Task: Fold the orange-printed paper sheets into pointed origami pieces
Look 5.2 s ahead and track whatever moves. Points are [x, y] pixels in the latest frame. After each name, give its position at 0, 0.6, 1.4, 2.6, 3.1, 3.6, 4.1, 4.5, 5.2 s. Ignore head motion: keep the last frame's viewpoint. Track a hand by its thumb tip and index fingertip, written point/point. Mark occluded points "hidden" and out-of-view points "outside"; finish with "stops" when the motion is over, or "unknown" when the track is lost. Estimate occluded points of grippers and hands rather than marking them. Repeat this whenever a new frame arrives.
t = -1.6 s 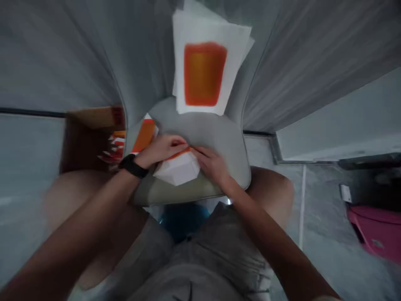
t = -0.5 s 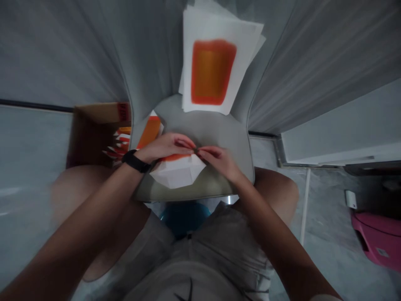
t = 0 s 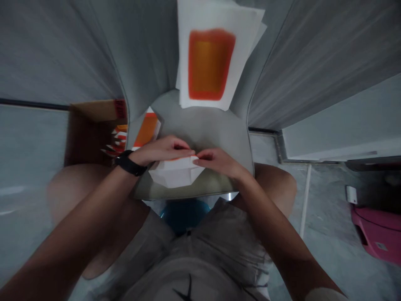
folded orange-and-white paper: [177, 171] [178, 172] [191, 170] [197, 169] [197, 172] [196, 171] [196, 172] stops
left hand: [194, 157]/[192, 158] [195, 155]/[192, 159] [198, 151]/[196, 155] [195, 152]/[193, 146] [194, 155]/[194, 154] [195, 148]/[194, 153] [194, 151]/[193, 155] [194, 153]/[192, 158] [188, 159]/[183, 165]
right hand: [193, 161]/[194, 164] [193, 162]/[192, 162] [197, 150]/[194, 144] [197, 140]/[196, 144] [195, 142]/[196, 146] stops

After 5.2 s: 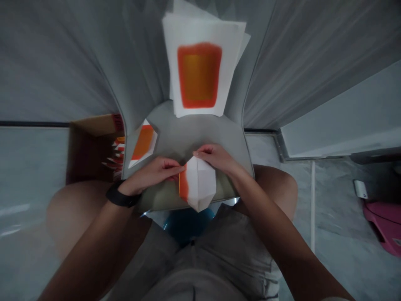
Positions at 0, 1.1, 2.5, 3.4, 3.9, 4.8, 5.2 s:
folded orange-and-white paper: [197, 182] [197, 179] [194, 180] [194, 177] [195, 182] [185, 185] [186, 186]
left hand: [186, 169]/[181, 175] [188, 169]/[183, 176] [188, 155]/[186, 164] [187, 159]/[190, 147] [187, 172]/[194, 159] [162, 191]/[162, 166] [165, 186]/[167, 178]
right hand: [192, 152]/[195, 157] [193, 151]/[194, 155] [187, 151]/[190, 157] [203, 160]/[200, 155] [218, 184]/[211, 172] [209, 216]/[209, 199] [204, 210]/[201, 198]

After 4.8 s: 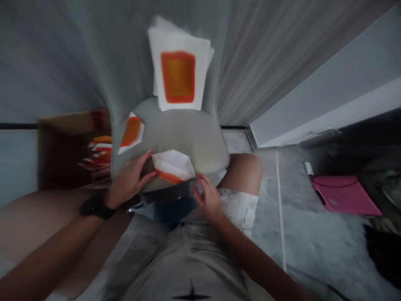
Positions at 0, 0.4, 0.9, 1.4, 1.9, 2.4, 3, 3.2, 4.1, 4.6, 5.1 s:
folded orange-and-white paper: [173, 166] [174, 168] [175, 168] [172, 175] [179, 166] [178, 166] [178, 161] [177, 162] [177, 162] [177, 163] [178, 169]
left hand: [153, 173]/[152, 152] [155, 169]/[157, 163] [156, 168]/[166, 161] [156, 190]/[161, 175] [163, 184]/[167, 176] [163, 178]/[167, 173] [161, 165]/[162, 164] [161, 165]/[161, 164] [160, 164]/[161, 160] [165, 168]/[161, 160] [162, 179]/[170, 171]
right hand: [195, 190]/[194, 176] [191, 186]/[188, 177] [187, 188]/[186, 176] [189, 185]/[183, 179] [197, 170]/[191, 165] [195, 173]/[190, 169] [192, 157]/[191, 153] [194, 157]/[191, 154] [194, 159]/[190, 154] [187, 163]/[190, 151] [196, 174]/[189, 166]

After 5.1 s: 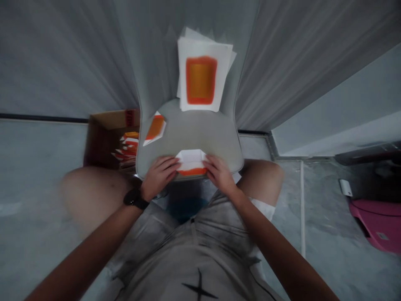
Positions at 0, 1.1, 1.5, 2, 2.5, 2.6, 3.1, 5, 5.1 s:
folded orange-and-white paper: [191, 163] [181, 161] [180, 161] [179, 165] [182, 167] [182, 167] [183, 165] stops
left hand: [175, 170]/[183, 164] [168, 165]/[164, 157] [169, 158]/[170, 150] [169, 160]/[174, 149] [176, 163]/[178, 150] [176, 163]/[178, 150] [177, 164]/[177, 150] [190, 174]/[190, 182] [189, 177]/[189, 186]
right hand: [207, 170]/[201, 162] [183, 179]/[184, 165] [187, 155]/[185, 146] [180, 156]/[173, 153] [175, 155]/[172, 151] [175, 153]/[173, 149] [192, 155]/[184, 150] [193, 173]/[194, 181] [191, 175]/[192, 182]

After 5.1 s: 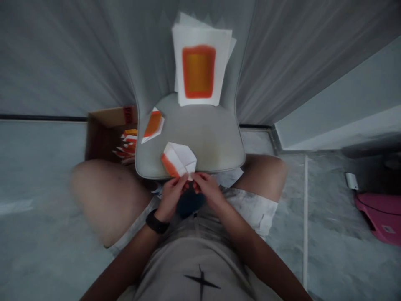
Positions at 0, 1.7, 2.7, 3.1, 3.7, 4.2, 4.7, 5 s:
folded orange-and-white paper: [179, 160] [184, 163] [183, 162] [186, 159] [189, 146] [190, 146] [189, 163] [189, 164]
left hand: [189, 173]/[188, 182] [188, 181]/[188, 189] [189, 180]/[188, 188] [199, 181]/[200, 185] [171, 150]/[173, 147] [177, 156]/[181, 148] [175, 178]/[179, 170] [175, 179]/[179, 172]
right hand: [191, 172]/[192, 179] [195, 171]/[196, 179] [196, 169]/[198, 177] [200, 166]/[199, 171] [206, 153]/[205, 149] [203, 160]/[201, 152] [203, 175]/[199, 168] [203, 176]/[199, 168]

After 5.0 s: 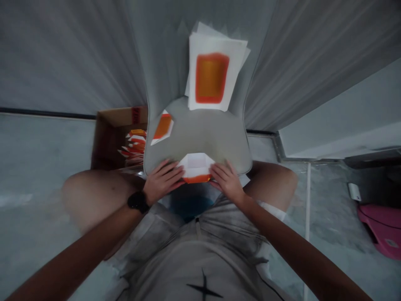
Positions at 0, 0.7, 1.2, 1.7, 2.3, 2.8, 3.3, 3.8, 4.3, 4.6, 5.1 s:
folded orange-and-white paper: [197, 168] [197, 162] [197, 163] [200, 165] [201, 163] [196, 163] [199, 168] [204, 168] [206, 167] [210, 166] [210, 166]
left hand: [182, 182]/[186, 175] [184, 164]/[183, 162] [183, 164]/[185, 158] [190, 173]/[197, 166] [188, 167]/[187, 163] [203, 175]/[205, 181] [201, 174]/[204, 174] [203, 167]/[203, 166] [203, 162]/[203, 161] [207, 164]/[206, 162] [210, 174]/[207, 170]
right hand: [209, 181]/[206, 172] [211, 160]/[211, 162] [211, 161]/[213, 162] [215, 170]/[217, 170] [215, 171]/[213, 177] [206, 181]/[201, 185] [209, 181]/[208, 179] [215, 176]/[211, 176] [214, 175]/[211, 175] [217, 172]/[212, 173] [217, 171]/[213, 176]

